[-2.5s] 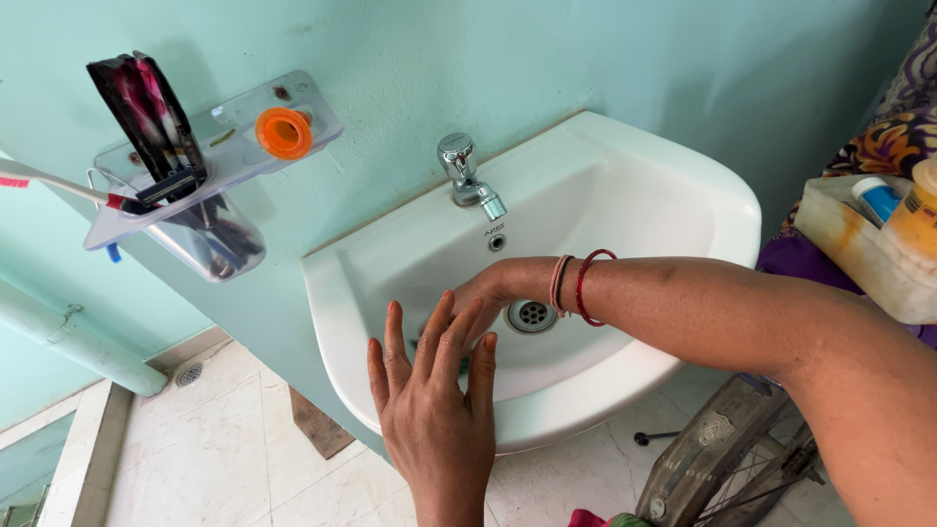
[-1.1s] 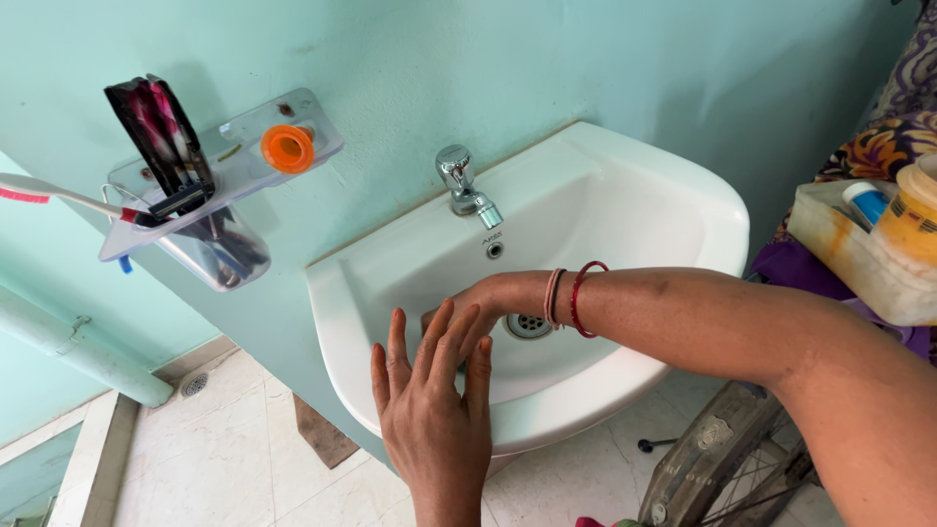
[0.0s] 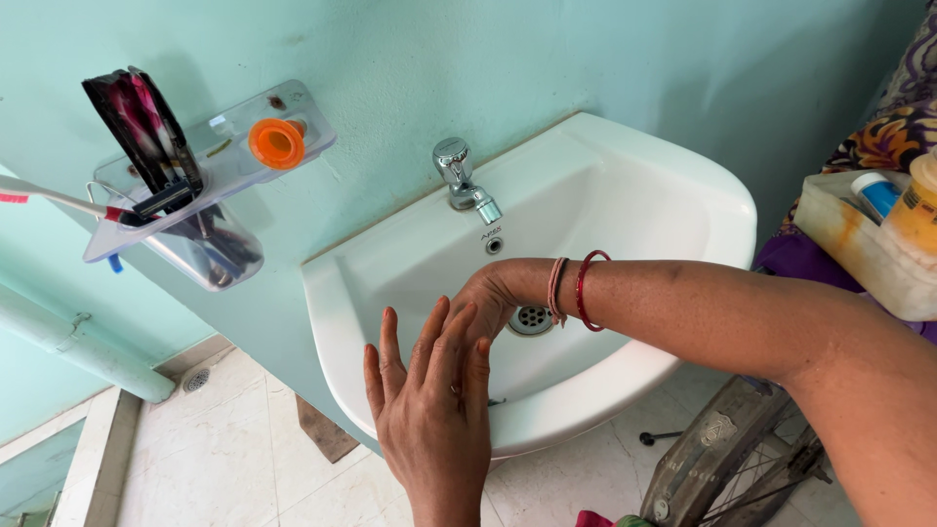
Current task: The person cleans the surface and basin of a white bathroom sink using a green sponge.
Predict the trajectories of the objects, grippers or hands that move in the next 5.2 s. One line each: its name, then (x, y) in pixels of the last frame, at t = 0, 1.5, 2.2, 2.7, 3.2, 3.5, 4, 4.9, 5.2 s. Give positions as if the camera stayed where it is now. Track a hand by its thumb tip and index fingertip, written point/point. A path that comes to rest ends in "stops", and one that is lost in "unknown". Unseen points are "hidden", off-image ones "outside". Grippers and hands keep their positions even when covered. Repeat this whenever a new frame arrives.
green scouring sponge: (486, 400) (462, 332) (461, 321) (509, 392) (468, 327) (464, 327) (458, 327) (457, 332) (412, 326)
right hand: (464, 378)/(475, 382) (485, 357)/(457, 335) (491, 347)/(478, 325) (472, 390)/(496, 396) (490, 351)/(494, 332) (464, 389)/(476, 390) (474, 351)/(445, 327) (472, 356)/(446, 329) (441, 367)/(414, 334)

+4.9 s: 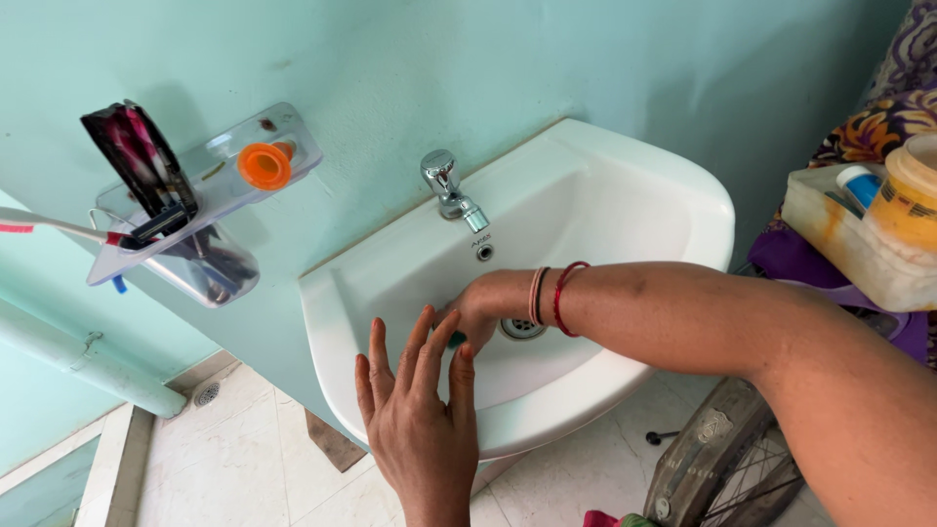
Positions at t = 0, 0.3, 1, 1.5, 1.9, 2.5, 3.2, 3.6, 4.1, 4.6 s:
green scouring sponge: (454, 340) (409, 335) (445, 347) (417, 369) (388, 374) (349, 381) (325, 355) (367, 275) (448, 231) (401, 293)
right hand: (469, 362)/(443, 336) (438, 374)/(411, 343) (460, 364)/(463, 355) (419, 372)/(419, 361) (417, 387)/(413, 380) (382, 389)/(356, 356) (406, 393)/(356, 350) (408, 318)/(362, 288) (454, 280)/(437, 247) (427, 311)/(424, 302)

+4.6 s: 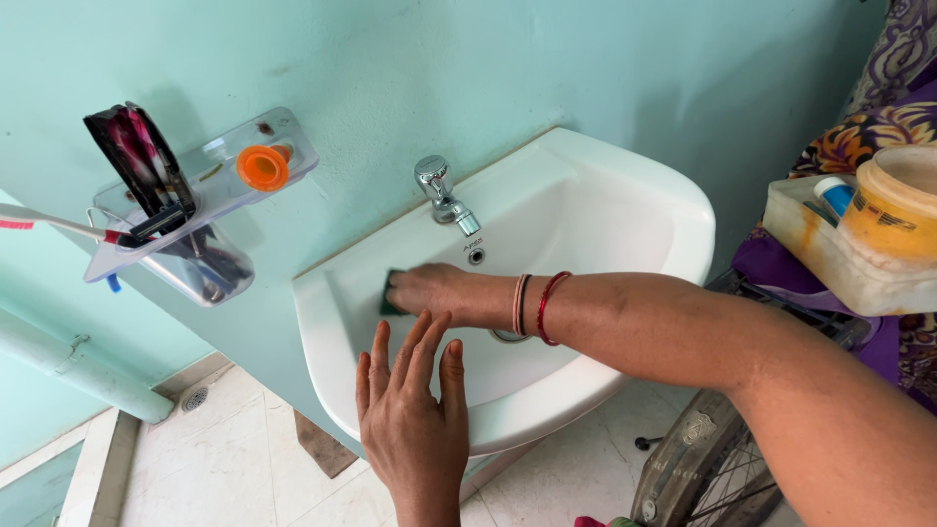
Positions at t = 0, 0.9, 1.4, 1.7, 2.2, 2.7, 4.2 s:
green scouring sponge: (394, 294) (420, 317) (404, 315) (384, 318) (406, 333) (433, 390) (483, 342)
right hand: (420, 313)/(416, 303) (444, 328)/(441, 322) (427, 334)/(405, 316) (401, 342)/(389, 324) (436, 362)/(439, 346) (435, 381)/(428, 372) (476, 360)/(478, 359)

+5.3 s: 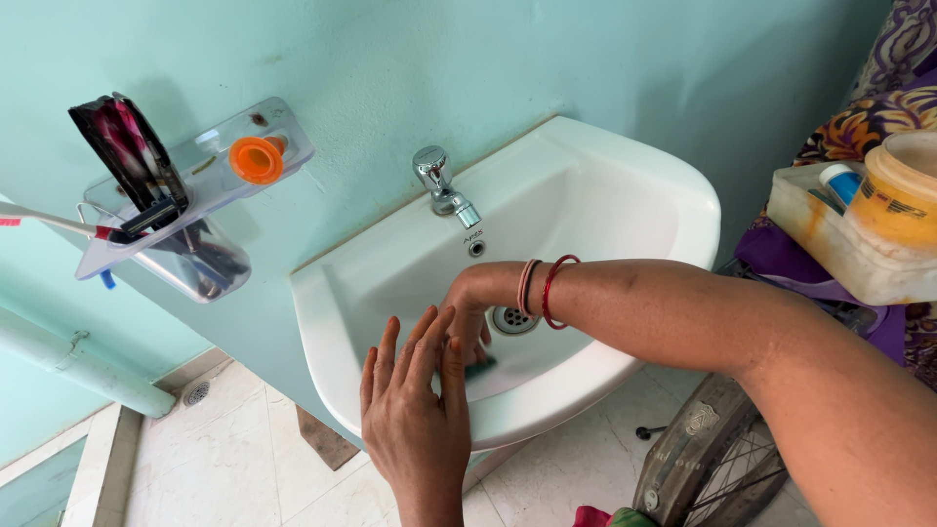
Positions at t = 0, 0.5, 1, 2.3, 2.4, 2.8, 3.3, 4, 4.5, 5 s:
green scouring sponge: (477, 365) (433, 323) (409, 340) (436, 381) (400, 320) (496, 385) (425, 322) (364, 316) (343, 344) (363, 298)
right hand: (466, 366)/(468, 363) (471, 343)/(466, 334) (460, 370)/(455, 357) (455, 367)/(451, 365) (455, 355)/(452, 347) (469, 375)/(470, 387) (469, 360)/(465, 341) (391, 365)/(362, 317) (389, 365)/(341, 331) (408, 348)/(365, 304)

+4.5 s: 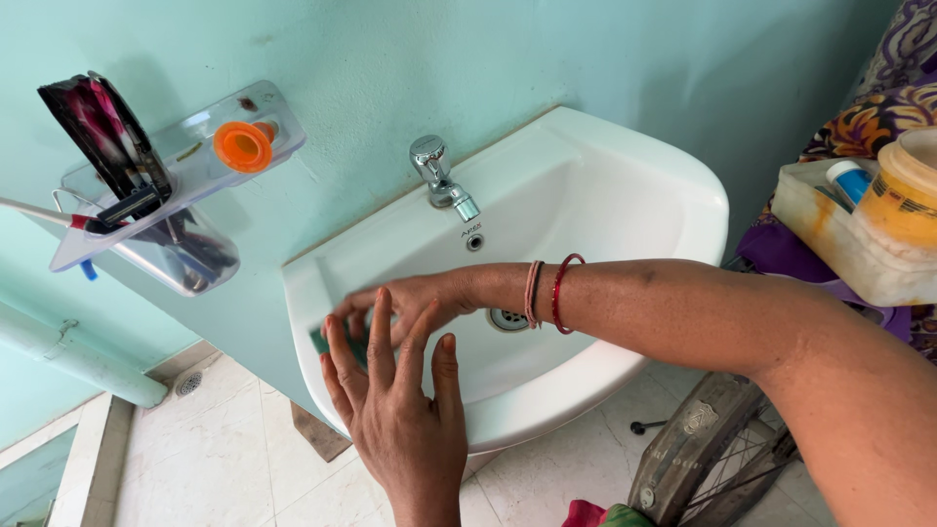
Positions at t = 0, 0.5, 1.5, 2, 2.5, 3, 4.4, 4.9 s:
green scouring sponge: (335, 341) (356, 294) (380, 307) (390, 313) (457, 313) (403, 251) (397, 237) (417, 271)
right hand: (383, 363)/(333, 328) (402, 345)/(359, 299) (504, 275)/(499, 258) (418, 332)/(411, 309) (451, 313)/(467, 309) (431, 257)/(420, 240) (419, 244)/(411, 235) (421, 262)/(414, 260)

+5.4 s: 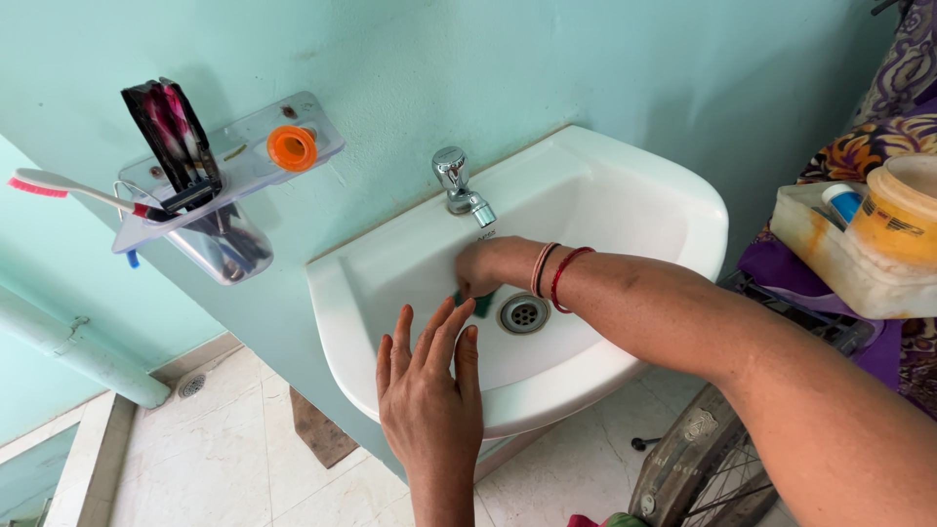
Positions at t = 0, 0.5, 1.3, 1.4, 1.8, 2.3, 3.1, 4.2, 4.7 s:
green scouring sponge: (474, 300) (510, 259) (500, 220) (504, 196) (487, 171) (558, 137) (544, 220) (627, 154) (655, 181)
right hand: (477, 295)/(482, 293) (529, 250)/(504, 258) (499, 207)/(489, 189) (521, 193)/(506, 182) (488, 193)/(482, 189) (557, 145)/(565, 141) (522, 198)/(535, 209) (589, 164)/(590, 156) (655, 200)/(647, 185)

